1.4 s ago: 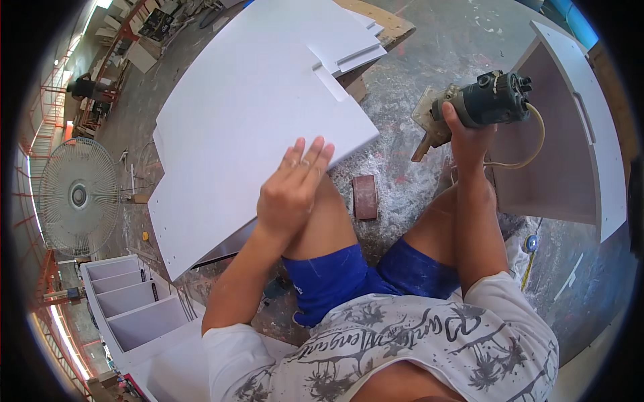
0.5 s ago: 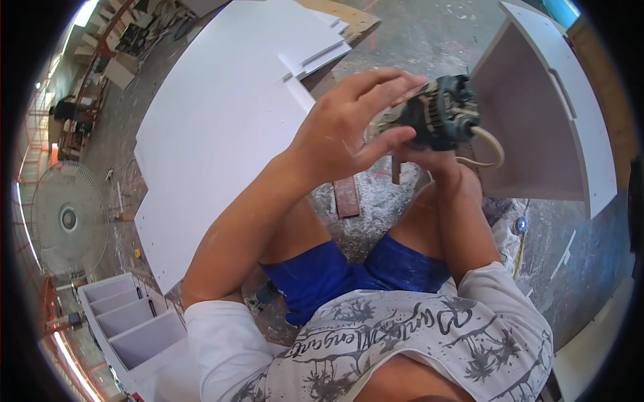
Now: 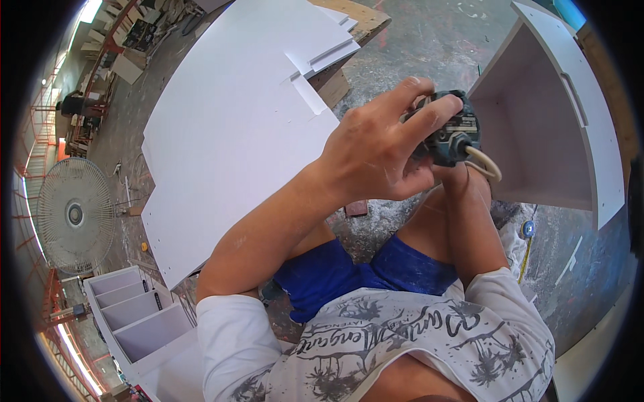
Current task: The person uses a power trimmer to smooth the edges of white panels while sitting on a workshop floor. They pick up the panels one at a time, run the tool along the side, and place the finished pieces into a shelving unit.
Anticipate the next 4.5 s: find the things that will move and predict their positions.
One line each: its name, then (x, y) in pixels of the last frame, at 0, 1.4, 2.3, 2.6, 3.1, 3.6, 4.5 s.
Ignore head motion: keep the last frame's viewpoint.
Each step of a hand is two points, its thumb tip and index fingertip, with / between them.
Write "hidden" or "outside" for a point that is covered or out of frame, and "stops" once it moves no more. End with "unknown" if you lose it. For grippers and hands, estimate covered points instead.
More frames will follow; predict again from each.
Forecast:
dark teal power trimmer: (443, 129) (442, 90) (339, 72) (332, 74) (310, 88) (305, 90) (272, 90)
white panel with handle groove: (241, 171) (253, 171) (245, 154) (242, 156) (237, 156) (219, 116) (199, 88)
left hand: (426, 157)/(460, 99) (260, 91)/(246, 77) (268, 94)/(260, 80) (269, 95)/(261, 81) (265, 92)/(258, 77) (262, 100)/(259, 78) (247, 119)/(247, 87)
right hand: (404, 155)/(403, 106) (422, 101)/(433, 56) (316, 125)/(325, 51) (314, 127)/(319, 53) (291, 129)/(316, 48) (309, 143)/(294, 56) (259, 147)/(259, 60)

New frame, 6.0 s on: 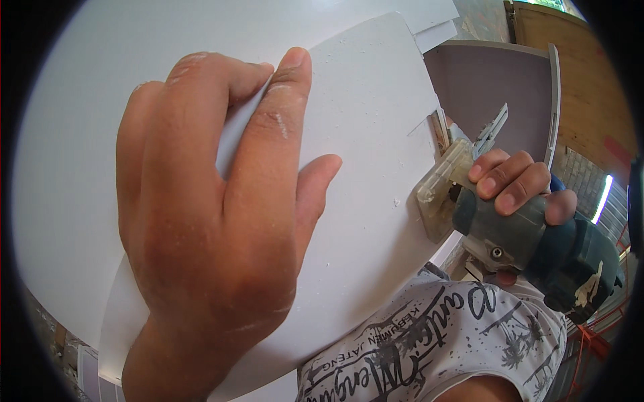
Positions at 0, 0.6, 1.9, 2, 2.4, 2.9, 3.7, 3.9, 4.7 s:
dark teal power trimmer: (528, 239) (524, 211) (516, 202) (514, 202) (518, 196) (517, 194) (504, 208) (500, 219) (502, 207)
white panel with handle groove: (317, 236) (319, 190) (357, 215) (361, 222) (366, 223) (359, 217) (333, 229) (334, 241) (336, 244)
left hand: (275, 159)/(301, 66) (276, 127)/(301, 39) (318, 151)/(342, 81) (327, 154)/(353, 86) (331, 151)/(362, 86) (329, 153)/(356, 86) (323, 153)/(343, 91) (326, 166)/(347, 107) (326, 169)/(351, 112)
right hand: (495, 293)/(560, 218) (495, 272)/(556, 194) (494, 256)/(540, 180) (494, 250)/(538, 178) (495, 237)/(541, 172) (493, 242)/(537, 174) (472, 251)/(514, 185) (467, 257)/(510, 197) (478, 248)/(518, 175)

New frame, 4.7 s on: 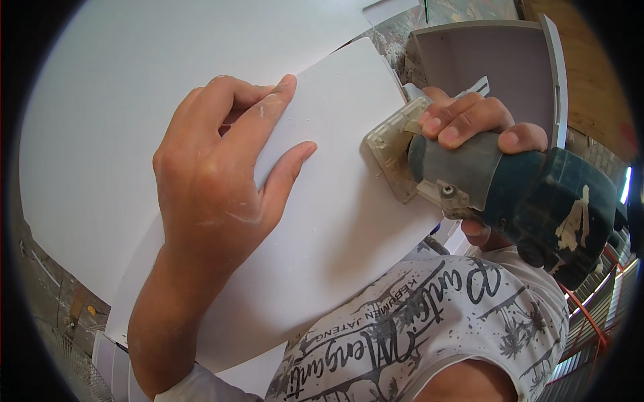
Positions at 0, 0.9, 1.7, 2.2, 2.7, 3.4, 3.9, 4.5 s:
dark teal power trimmer: (498, 186) (493, 187) (491, 177) (492, 167) (493, 164) (479, 151) stops
left hand: (281, 148)/(291, 83) (301, 143)/(297, 91) (296, 142)/(295, 91) (307, 137)/(307, 89) (311, 139)/(312, 91) unknown
right hand: (468, 242)/(514, 137) (449, 239)/(491, 138) (451, 216)/(491, 119) (460, 222)/(497, 115) (461, 219)/(494, 112) (475, 212)/(492, 104) (478, 204)/(503, 106) (475, 210)/(503, 109)

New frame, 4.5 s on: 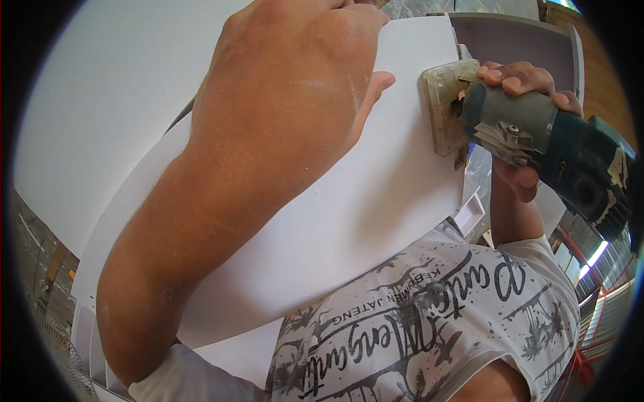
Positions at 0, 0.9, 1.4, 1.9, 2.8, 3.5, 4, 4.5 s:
dark teal power trimmer: (538, 133) (561, 153) (530, 138) (498, 79) (469, 22) outside outside outside
white panel with handle groove: hidden (311, 164) (289, 179) (461, 281) (461, 281) (173, 384) hidden hidden
right hand: (523, 194)/(566, 97) (536, 172)/(576, 114) (493, 120)/(541, 97) (465, 49)/(516, 30) (436, 30)/outside outside outside outside

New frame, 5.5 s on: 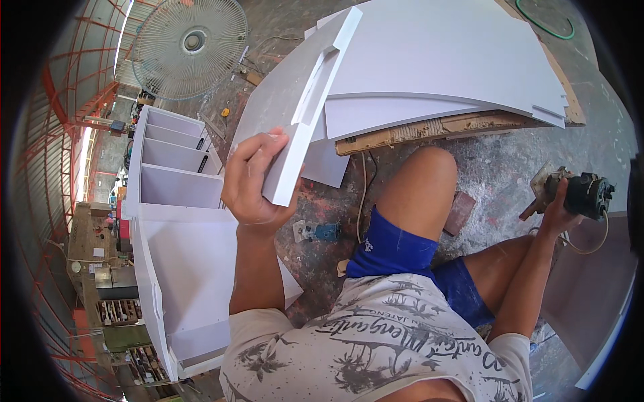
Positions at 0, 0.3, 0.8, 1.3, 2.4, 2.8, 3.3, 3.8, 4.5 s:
dark teal power trimmer: (574, 194) (576, 196) (575, 196) (574, 195) (575, 196) (574, 195) (575, 196) (574, 197) (569, 270)
white panel with handle groove: (290, 106) (297, 105) (281, 102) (250, 98) (278, 104) (289, 108) (399, 139) (434, 151) (470, 154)
left hand: (294, 159)/(279, 134) (308, 163)/(292, 137) (279, 154)/(261, 131) (239, 145)/(225, 126) (271, 155)/(257, 130) (295, 162)/(281, 136) (438, 204)/(460, 193) (467, 243)/(496, 222) (542, 268)/(594, 268)
right hand: (564, 177)/(574, 176) (566, 179)/(576, 178) (565, 180)/(573, 177) (565, 178)/(573, 176) (564, 179)/(573, 177) (565, 180)/(572, 177) (560, 179)/(572, 179) (560, 183)/(575, 179) (573, 253)/(563, 213)

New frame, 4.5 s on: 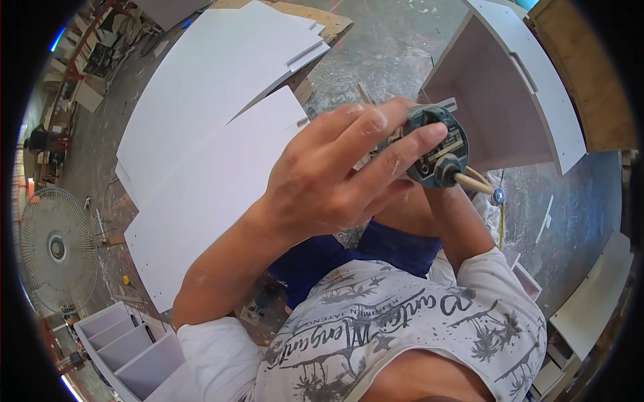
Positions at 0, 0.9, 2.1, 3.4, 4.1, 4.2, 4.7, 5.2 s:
dark teal power trimmer: (428, 146) (375, 130) (394, 89) (353, 124) (345, 117) (344, 118) stops
white panel with handle groove: (221, 191) (242, 188) (257, 181) (248, 182) (245, 178) stops
left hand: (394, 178)/(436, 126) (245, 116)/(242, 111) (245, 119)/(239, 120) stops
right hand: (421, 128)/(381, 111) (350, 176)/(352, 105) (385, 121)/(392, 50) (331, 166)/(339, 95) (330, 161)/(332, 88) (329, 160)/(332, 88) (326, 160)/(332, 89) (323, 163)/(328, 90)

